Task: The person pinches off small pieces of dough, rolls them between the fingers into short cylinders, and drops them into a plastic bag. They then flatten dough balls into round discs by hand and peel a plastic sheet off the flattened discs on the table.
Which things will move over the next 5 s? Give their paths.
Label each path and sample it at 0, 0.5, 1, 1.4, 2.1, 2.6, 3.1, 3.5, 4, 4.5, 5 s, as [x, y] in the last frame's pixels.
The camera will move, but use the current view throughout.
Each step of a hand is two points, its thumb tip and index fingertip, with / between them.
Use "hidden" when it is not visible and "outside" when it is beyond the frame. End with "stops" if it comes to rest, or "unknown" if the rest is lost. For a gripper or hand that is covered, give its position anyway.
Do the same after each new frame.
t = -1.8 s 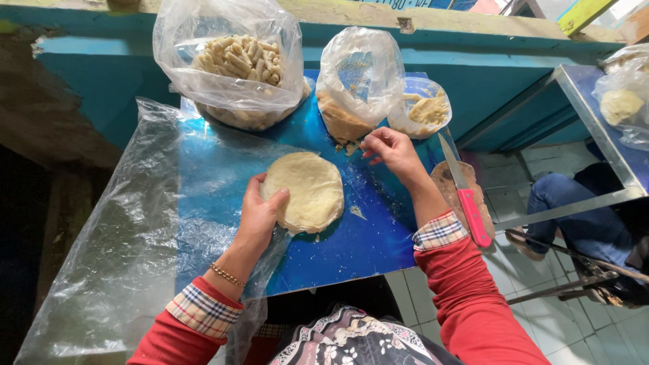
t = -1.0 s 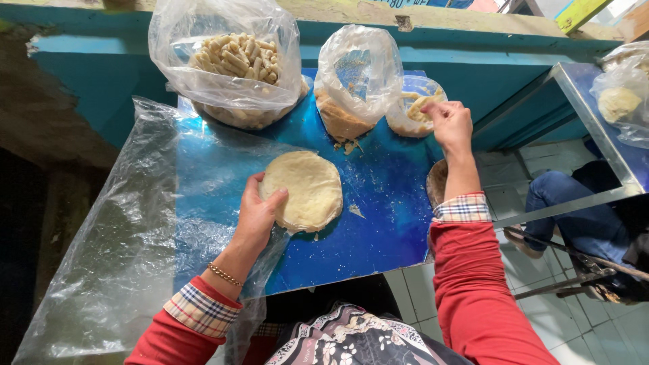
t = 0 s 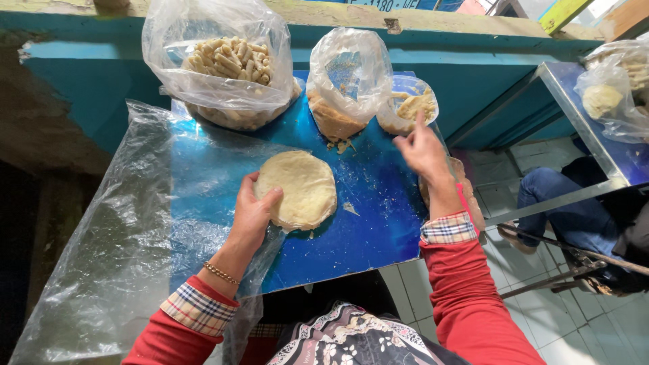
stack of round dough wrappers: [297, 190] [294, 192] [289, 192] [298, 185] [305, 182] [311, 177] [335, 160] [308, 181] [303, 191] stops
red-handled knife: [461, 191] [442, 176] [390, 185] [352, 192] stops
flat brown stone slab: [454, 193] [454, 193] [454, 193] [411, 185] [408, 180] stops
left hand: [279, 188]/[267, 173] [276, 192]/[264, 175] [272, 191]/[261, 175] [281, 183]/[268, 162] [287, 181]/[288, 159] [283, 177]/[287, 155] [297, 181]/[284, 152] [283, 185]/[287, 175] [280, 186]/[274, 179] [276, 186]/[267, 163] [273, 211]/[266, 191]
right hand: [398, 144]/[411, 119] [418, 204]/[441, 175] [392, 200]/[404, 173] [400, 196]/[423, 174] [303, 219]/[309, 199] [312, 200]/[313, 185] [359, 149]/[359, 125] [332, 164]/[328, 143] [339, 159]/[337, 156] [345, 151]/[344, 146] [334, 164]/[332, 157]

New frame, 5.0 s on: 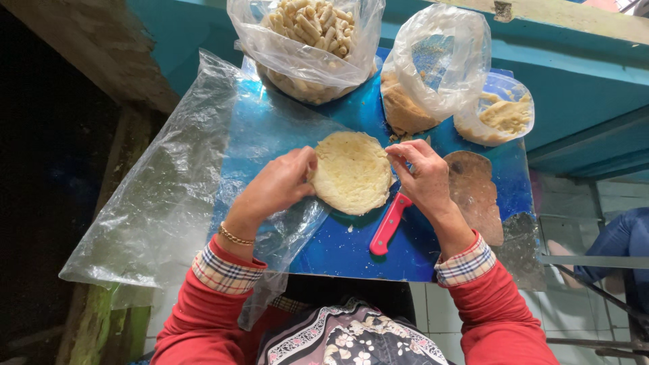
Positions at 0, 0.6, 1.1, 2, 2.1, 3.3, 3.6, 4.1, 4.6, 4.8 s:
thin dough wrapper piece: hidden hidden hidden [361, 157] [366, 153] [356, 157] [356, 170] [358, 165] stops
left hand: [314, 190]/[312, 168] [317, 178]/[313, 170] [322, 176]/[327, 171] [333, 176]/[328, 136] [332, 177]/[327, 135] [339, 155]/[360, 163] [343, 161]/[366, 177] [343, 163]/[357, 168] [353, 173]/[357, 162] [351, 174]/[358, 159]
right hand: [390, 156]/[389, 149] [376, 170]/[375, 158] [355, 190]/[357, 173] [368, 143]/[365, 139] [379, 131]/[377, 128] [360, 179]/[366, 167] [349, 195]/[364, 174] [377, 189]/[371, 184] [373, 186]/[370, 178] [378, 182]/[374, 177]

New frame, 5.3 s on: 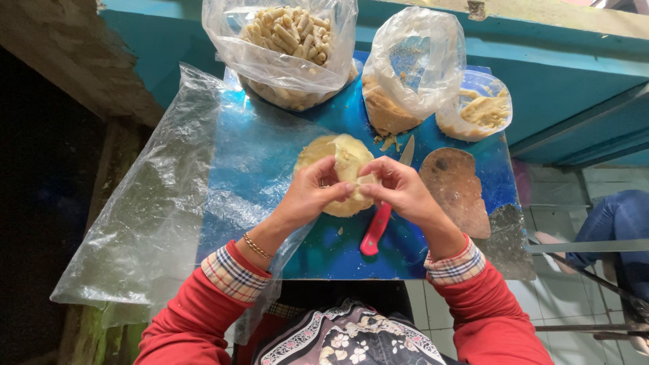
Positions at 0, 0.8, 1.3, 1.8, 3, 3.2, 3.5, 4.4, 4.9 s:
thin dough wrapper piece: [353, 170] [376, 169] [391, 158] [368, 170] [353, 170] [352, 170] [351, 168] [356, 170] [360, 170]
left hand: [352, 187]/[352, 175] [345, 184]/[350, 162] [339, 176]/[345, 161] [361, 184]/[362, 162] [350, 177]/[340, 169] [348, 174]/[340, 167] [349, 174]/[345, 166] [351, 183]/[352, 169] [351, 184]/[344, 178]
right hand: [363, 189]/[362, 175] [382, 164]/[377, 153] [406, 149]/[403, 141] [370, 174]/[373, 157] [372, 174]/[368, 168] [373, 172]/[369, 165] [369, 174]/[365, 165] [372, 173]/[369, 168] [376, 171]/[373, 168]

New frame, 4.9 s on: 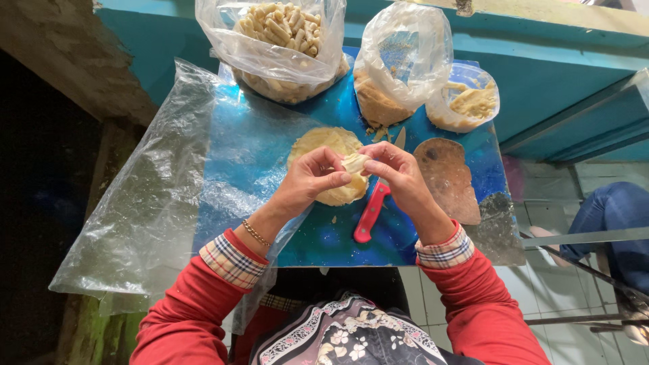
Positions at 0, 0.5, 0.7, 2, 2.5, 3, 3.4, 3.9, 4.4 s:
thin dough wrapper piece: [354, 163] [352, 159] [353, 164] [386, 230] [393, 231] stops
left hand: [345, 177]/[338, 171] [340, 167]/[340, 138] [340, 160]/[345, 145] [372, 241]/[378, 232] [383, 251]/[387, 234] [389, 240]/[391, 223] [390, 235]/[390, 222] [377, 230]/[388, 218] [373, 234]/[382, 223]
right hand: [370, 164]/[366, 161] [370, 159]/[366, 152] [369, 163]/[364, 157] [394, 220]/[399, 211] [425, 229]/[429, 219] [478, 123]/[477, 114] [465, 161]/[466, 144] [482, 130]/[486, 129] [438, 207]/[415, 195]

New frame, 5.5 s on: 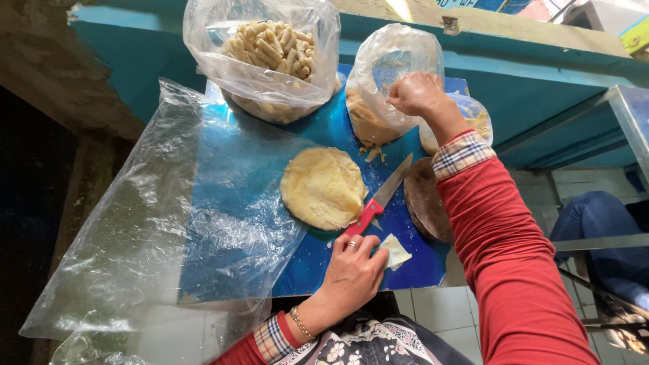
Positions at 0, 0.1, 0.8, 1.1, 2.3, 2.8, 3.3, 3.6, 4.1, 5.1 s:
thin dough wrapper piece: [393, 252] [393, 252] [395, 251] [392, 250] [385, 244] [388, 249] [388, 248] [382, 245] stops
small yellowish spoon: hidden hidden [394, 89] [422, 82] [406, 240] [425, 87] [404, 90] stops
left hand: [382, 265]/[381, 257] [383, 266]/[382, 257] [382, 262]/[384, 255] [379, 257]/[383, 245] [376, 261]/[383, 248] [366, 257]/[366, 250] [372, 252]/[367, 249] [367, 245]/[364, 247] [372, 250]/[374, 240] [384, 260]/[389, 247]
right hand: [384, 100]/[389, 98] [387, 96]/[389, 94] [392, 82]/[392, 82] [438, 78]/[435, 80] [424, 236]/[421, 231] [447, 81]/[444, 82] [415, 185]/[415, 179] [398, 250]/[402, 246] [397, 254]/[401, 248] [391, 251]/[395, 240]

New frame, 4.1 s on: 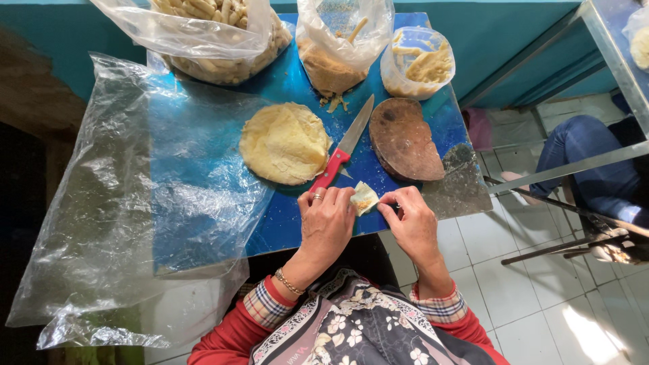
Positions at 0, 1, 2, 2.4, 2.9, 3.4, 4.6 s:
thin dough wrapper piece: [363, 199] [365, 195] [359, 198] [360, 194] [358, 192] [359, 186] [363, 201]
left hand: [354, 205]/[354, 195] [366, 213]/[370, 200] [351, 204]/[345, 204] [357, 204]/[353, 203] [356, 211]/[361, 193] [354, 193]/[354, 196] [353, 205]/[354, 205]
right hand: [380, 206]/[384, 200] [375, 204]/[378, 193] [378, 222]/[364, 199] [371, 218]/[361, 198] [364, 212]/[362, 201] [362, 197]/[366, 191] [365, 212]/[367, 205]

